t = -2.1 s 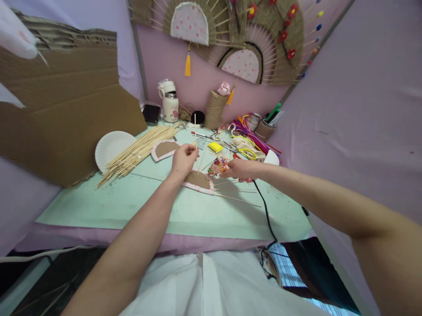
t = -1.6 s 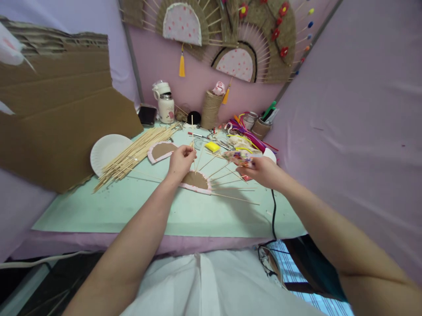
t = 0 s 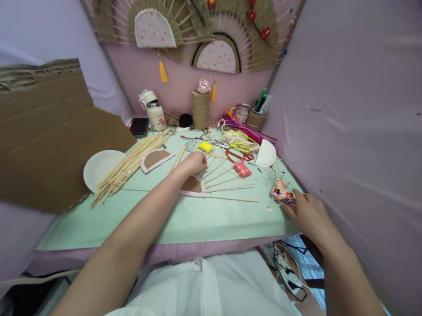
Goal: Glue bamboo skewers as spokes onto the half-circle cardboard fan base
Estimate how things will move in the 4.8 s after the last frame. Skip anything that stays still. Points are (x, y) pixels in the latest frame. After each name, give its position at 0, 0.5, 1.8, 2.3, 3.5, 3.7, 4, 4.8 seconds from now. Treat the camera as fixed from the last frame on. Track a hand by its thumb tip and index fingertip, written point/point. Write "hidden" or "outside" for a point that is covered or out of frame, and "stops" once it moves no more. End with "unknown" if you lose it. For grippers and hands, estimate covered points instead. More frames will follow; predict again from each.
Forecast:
left hand: (205, 168)/(205, 168) (206, 170)/(204, 170) (203, 170)/(204, 171) (204, 168)/(205, 169) (185, 181)/(191, 182) stops
right hand: (284, 200)/(292, 192) (249, 178)/(248, 162) (238, 166)/(235, 158) (208, 163)/(206, 163) stops

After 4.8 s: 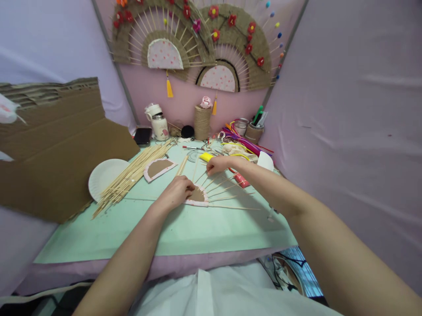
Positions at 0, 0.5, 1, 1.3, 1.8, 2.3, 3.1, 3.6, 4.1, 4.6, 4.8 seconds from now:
left hand: (188, 191)/(194, 192) (186, 182)/(188, 185) (189, 178)/(191, 179) (200, 175)/(200, 173) (197, 174)/(200, 172) (201, 175)/(202, 178) (202, 177)/(201, 181) (200, 178)/(200, 179) stops

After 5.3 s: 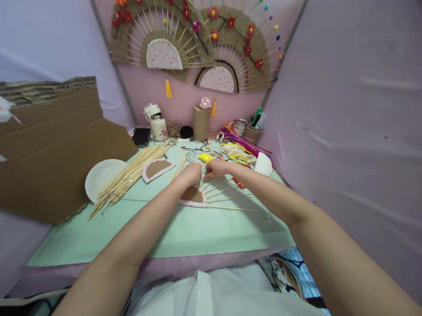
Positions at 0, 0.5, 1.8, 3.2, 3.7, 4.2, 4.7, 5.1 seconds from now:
right hand: (203, 181)/(210, 176) (203, 181)/(210, 176) (204, 180)/(210, 177) (217, 158)/(220, 161) stops

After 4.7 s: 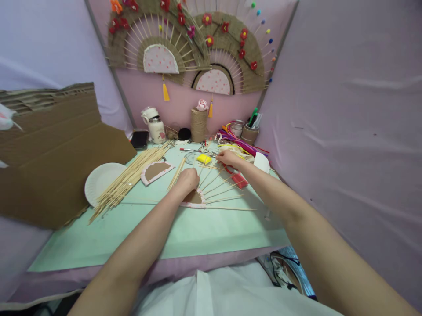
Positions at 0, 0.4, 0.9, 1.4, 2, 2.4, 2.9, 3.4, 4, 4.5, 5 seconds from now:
left hand: (194, 177)/(195, 179) (194, 177)/(195, 179) (194, 177)/(195, 179) (194, 177)/(195, 179) (194, 177)/(195, 178) (194, 177)/(195, 178) (199, 175)/(196, 176) (201, 183)/(200, 181) stops

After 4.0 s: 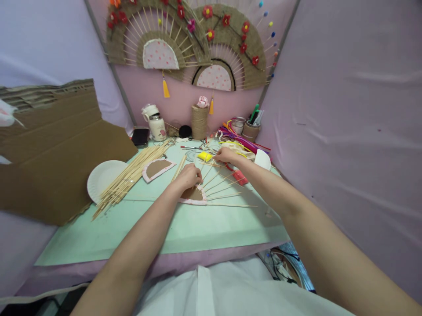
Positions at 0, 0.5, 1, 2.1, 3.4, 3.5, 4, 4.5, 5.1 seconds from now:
right hand: (214, 159)/(218, 162) (215, 158)/(217, 161) (218, 158)/(218, 160) (216, 158)/(219, 161) (215, 161)/(218, 161) (215, 160)/(219, 162) (214, 152)/(217, 150) (199, 174)/(197, 176) (205, 175)/(203, 177)

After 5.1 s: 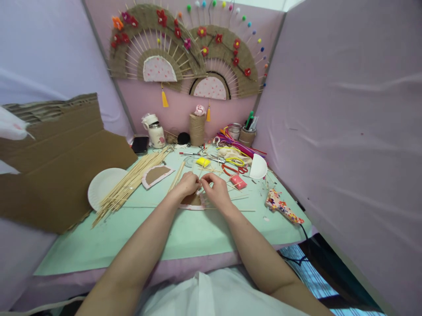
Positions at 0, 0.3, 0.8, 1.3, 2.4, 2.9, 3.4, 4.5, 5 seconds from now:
right hand: (203, 180)/(201, 183) (205, 179)/(203, 182) (210, 175)/(210, 175) (207, 170)/(208, 167) (204, 171)/(205, 171) (204, 171)/(205, 172) (203, 173)/(204, 172) (203, 172)/(203, 169) (203, 172)/(205, 168)

